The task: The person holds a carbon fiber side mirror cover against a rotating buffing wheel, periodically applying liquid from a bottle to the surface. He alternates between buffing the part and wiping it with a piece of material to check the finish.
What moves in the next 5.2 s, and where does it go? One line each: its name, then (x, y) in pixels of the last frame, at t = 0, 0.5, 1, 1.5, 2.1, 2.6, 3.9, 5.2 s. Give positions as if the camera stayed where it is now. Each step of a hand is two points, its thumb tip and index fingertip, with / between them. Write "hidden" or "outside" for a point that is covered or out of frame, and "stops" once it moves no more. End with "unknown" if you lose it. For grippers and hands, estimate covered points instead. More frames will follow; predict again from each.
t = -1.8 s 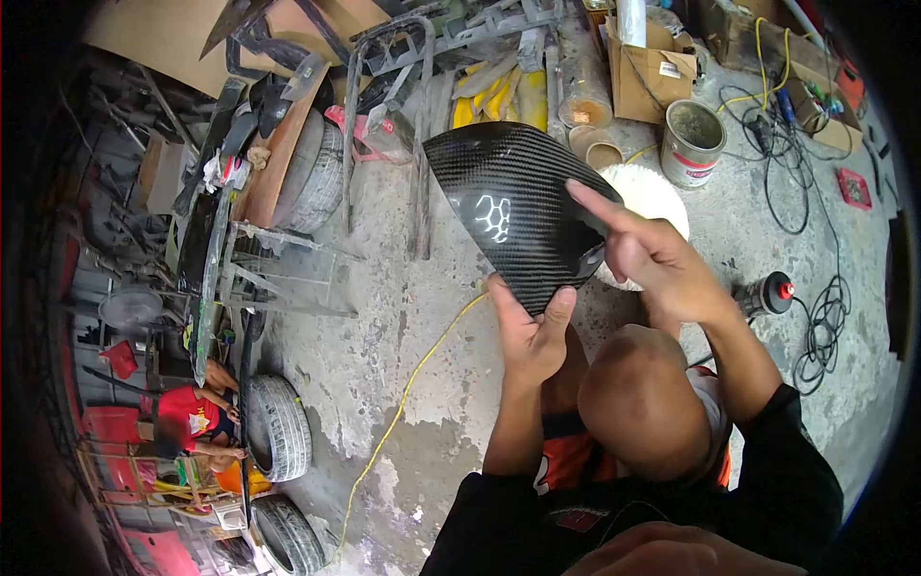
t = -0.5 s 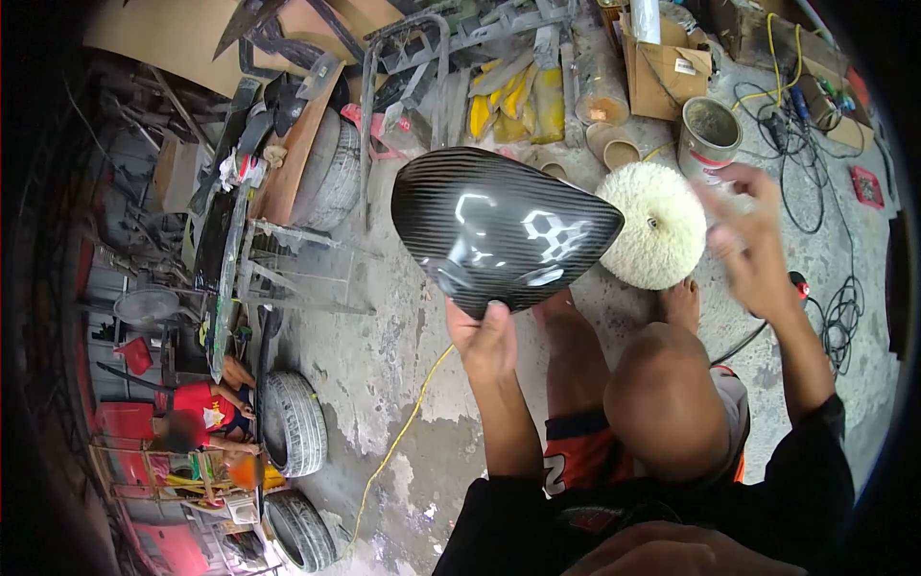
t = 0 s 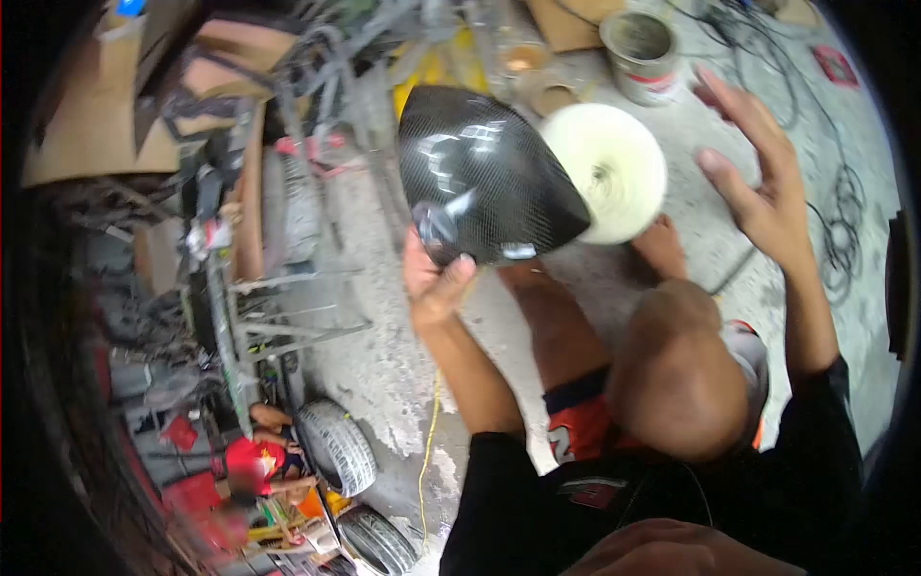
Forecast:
black carbon fiber mirror cover: (484, 179) (672, 171) (698, 170) (709, 140) (683, 123) (683, 129) (663, 150) (599, 130)
left hand: (469, 262)/(442, 209) (679, 223)/(691, 213) (606, 103)/(607, 100) (660, 104)/(661, 123) (623, 99)/(632, 120) (616, 93)/(629, 110) (592, 86)/(601, 105) (582, 192)/(623, 183)
right hand: (709, 156)/(699, 79) (742, 113)/(703, 102) (744, 117)/(717, 96) (743, 77)/(705, 61) (696, 39)/(665, 39) (698, 53)/(662, 48) (692, 92)/(674, 92) (682, 51)/(670, 51)

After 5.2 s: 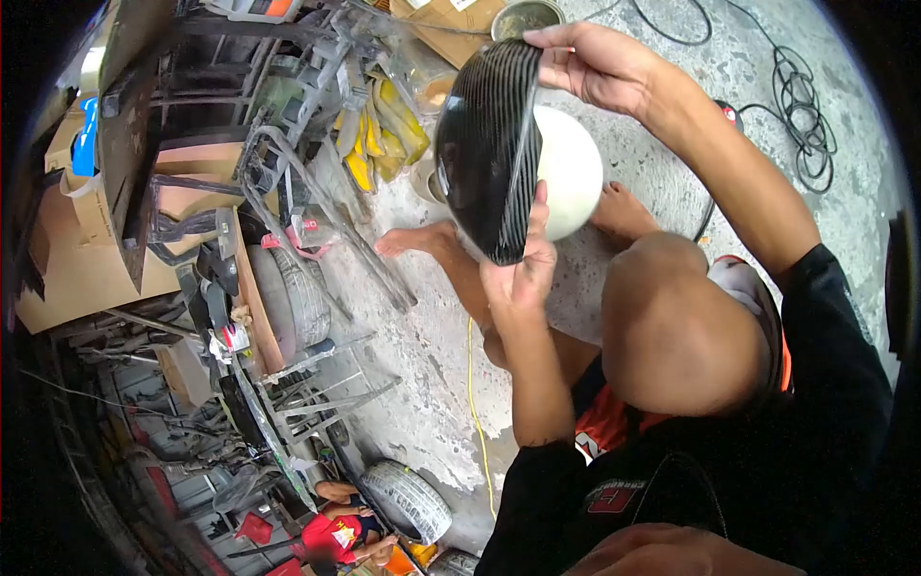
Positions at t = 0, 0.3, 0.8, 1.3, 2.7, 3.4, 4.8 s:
black carbon fiber mirror cover: (488, 147) (500, 164) (493, 141) (594, 130) (491, 148) (501, 108) (574, 103)
left hand: (498, 207)/(540, 180) (531, 216)/(582, 181) (501, 192)/(523, 168) (535, 130)/(535, 120) (508, 201)/(561, 172) (511, 152)/(421, 127) (567, 114)/(531, 87)
right hand: (528, 35)/(518, 40) (492, 36)/(491, 41) (524, 40)/(514, 54) (617, 72)/(584, 78) (491, 32)/(472, 45) (547, 47)/(517, 37) (583, 69)/(579, 83)

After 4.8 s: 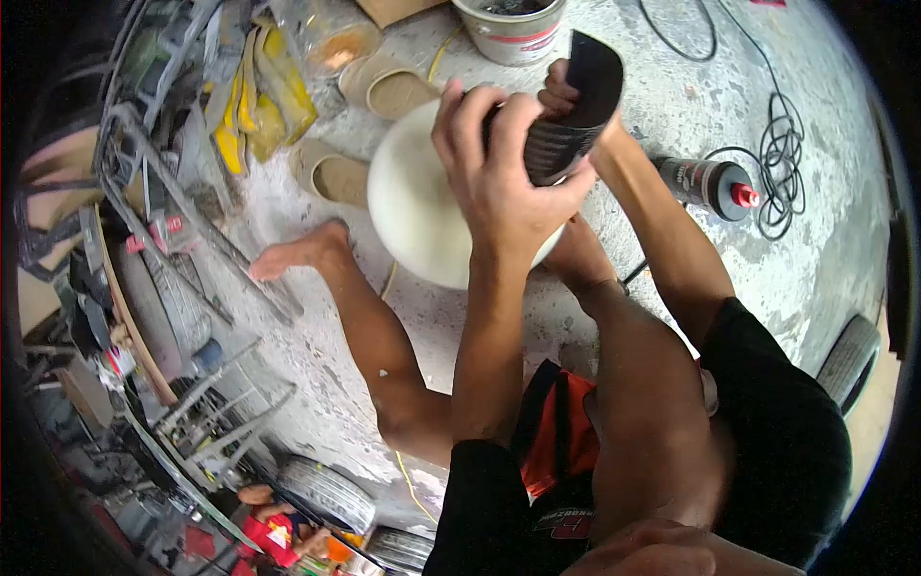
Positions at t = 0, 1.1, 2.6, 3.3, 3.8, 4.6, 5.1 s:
black carbon fiber mirror cover: (568, 122) (306, 331) (500, 185) (522, 153) (321, 362) (536, 167) (547, 138)
left hand: (567, 150)/(537, 103) (246, 386)/(283, 306) (519, 237)/(438, 186) (544, 185)/(496, 119) (273, 409)/(290, 326) (562, 214)/(513, 142) (570, 176)/(540, 98)
right hand: (580, 64)/(569, 82) (880, 362)/(813, 161) (610, 38)/(560, 25) (559, 61)/(559, 81) (709, 157)/(656, 87) (607, 47)/(552, 43) (584, 64)/(576, 63)

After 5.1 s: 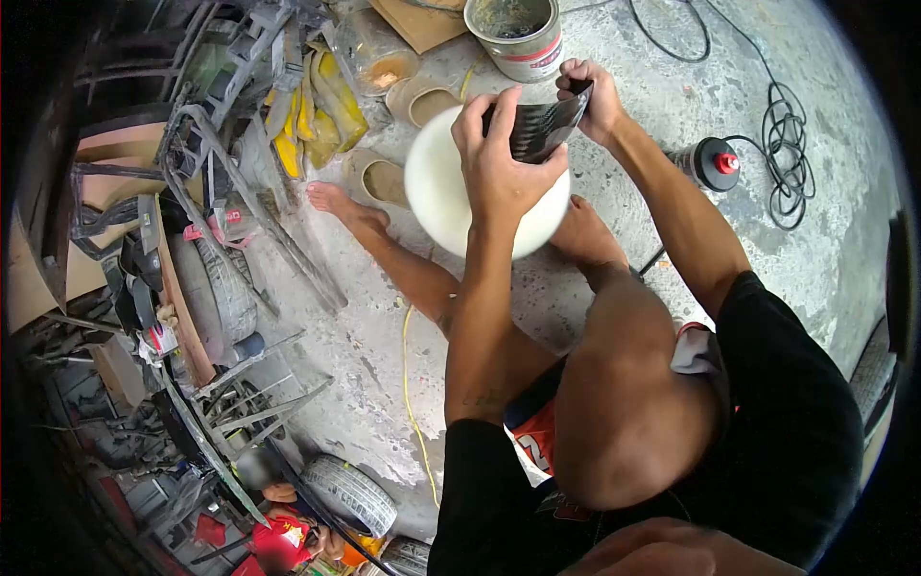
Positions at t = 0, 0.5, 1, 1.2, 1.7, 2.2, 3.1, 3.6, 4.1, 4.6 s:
black carbon fiber mirror cover: (541, 127) (355, 257) (348, 335) (363, 291) (545, 178) (581, 179) (584, 148) (586, 137) (352, 118) (333, 290)
left hand: (556, 150)/(520, 90) (320, 308)/(349, 231) (310, 366)/(322, 319) (332, 330)/(349, 272) (550, 202)/(501, 159) (589, 211)/(563, 189) (588, 182)/(586, 165) (587, 161)/(584, 140) (307, 171)/(320, 127) (299, 332)/(305, 276)
right hand: (570, 70)/(565, 69) (636, 141)/(596, 100) (648, 237)/(618, 191) (648, 235)/(620, 194) (606, 86)/(570, 81) (601, 116)/(596, 116) (599, 96)/(587, 93) (608, 89)/(596, 84) (658, 39)/outside (703, 224)/(711, 234)

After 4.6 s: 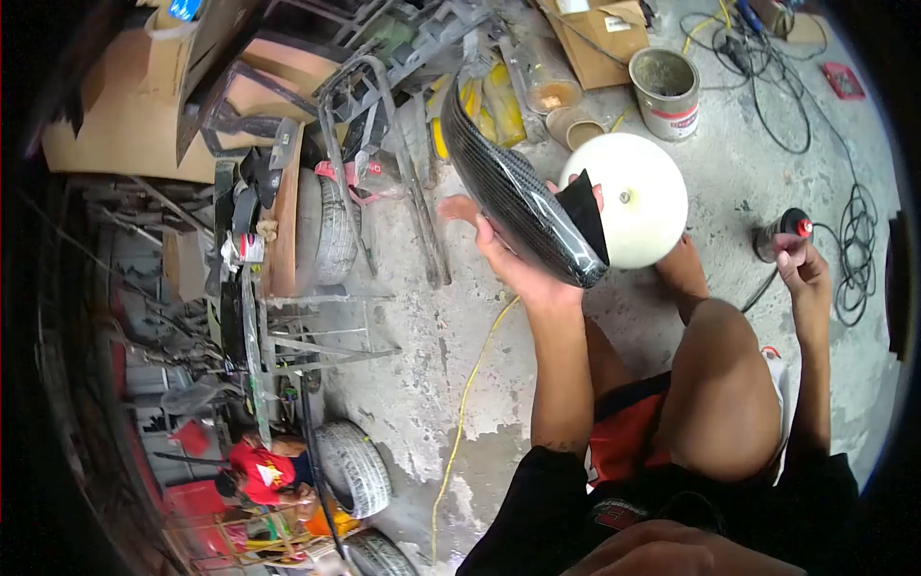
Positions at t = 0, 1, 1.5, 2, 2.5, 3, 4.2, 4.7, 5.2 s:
black carbon fiber mirror cover: (521, 199) (539, 233) (577, 214) (753, 167) (765, 186) (769, 189) (645, 175) (644, 196) (657, 143)
left hand: (473, 224)/(507, 178) (493, 258)/(531, 217) (531, 230)/(581, 191) (697, 132)/(756, 144) (722, 157)/(770, 166) (729, 152)/(781, 169) (607, 178)/(650, 161) (603, 196)/(660, 180) (657, 169)/(609, 139)
right hand: (779, 254)/(784, 263) (770, 259)/(784, 279) (773, 255)/(785, 273) (768, 313)/(763, 316) (749, 303)/(765, 266) (757, 299)/(768, 269) (687, 253)/(686, 222) (698, 232)/(682, 229) (726, 165)/(704, 141)

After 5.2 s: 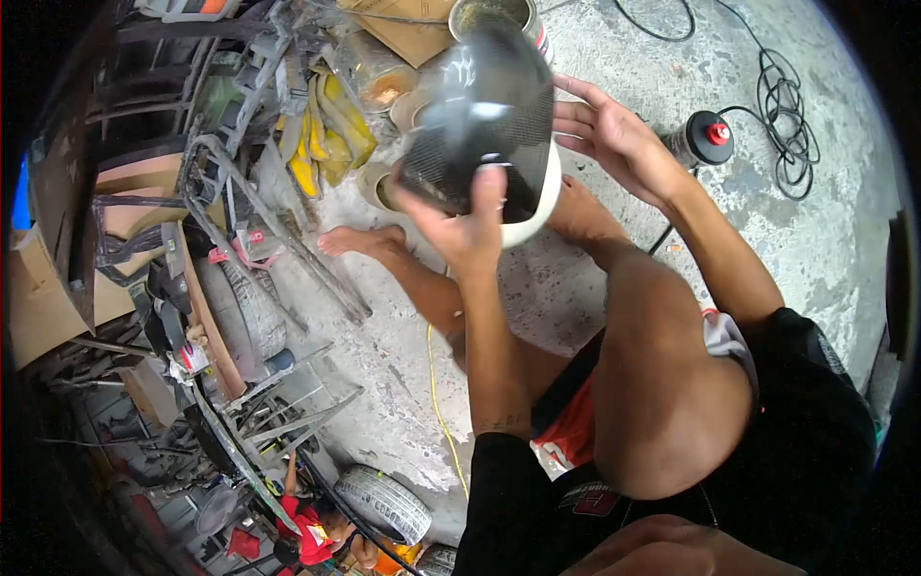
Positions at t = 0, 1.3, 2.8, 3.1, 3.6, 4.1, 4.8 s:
black carbon fiber mirror cover: (482, 127) (589, 115) (461, 83) (495, 67) (516, 51) (492, 56) (534, 115)
left hand: (488, 167)/(423, 148) (612, 117)/(606, 112) (404, 125)/(449, 94) (417, 112)/(488, 97) (430, 89)/(499, 85) (410, 99)/(474, 91) (542, 148)/(454, 100)
right hand: (584, 117)/(550, 88) (598, 99)/(590, 103) (511, 7)/(490, 16) outside/(535, 6) outside/(569, 2) (566, 14)/(540, 8) (567, 45)/(562, 78)

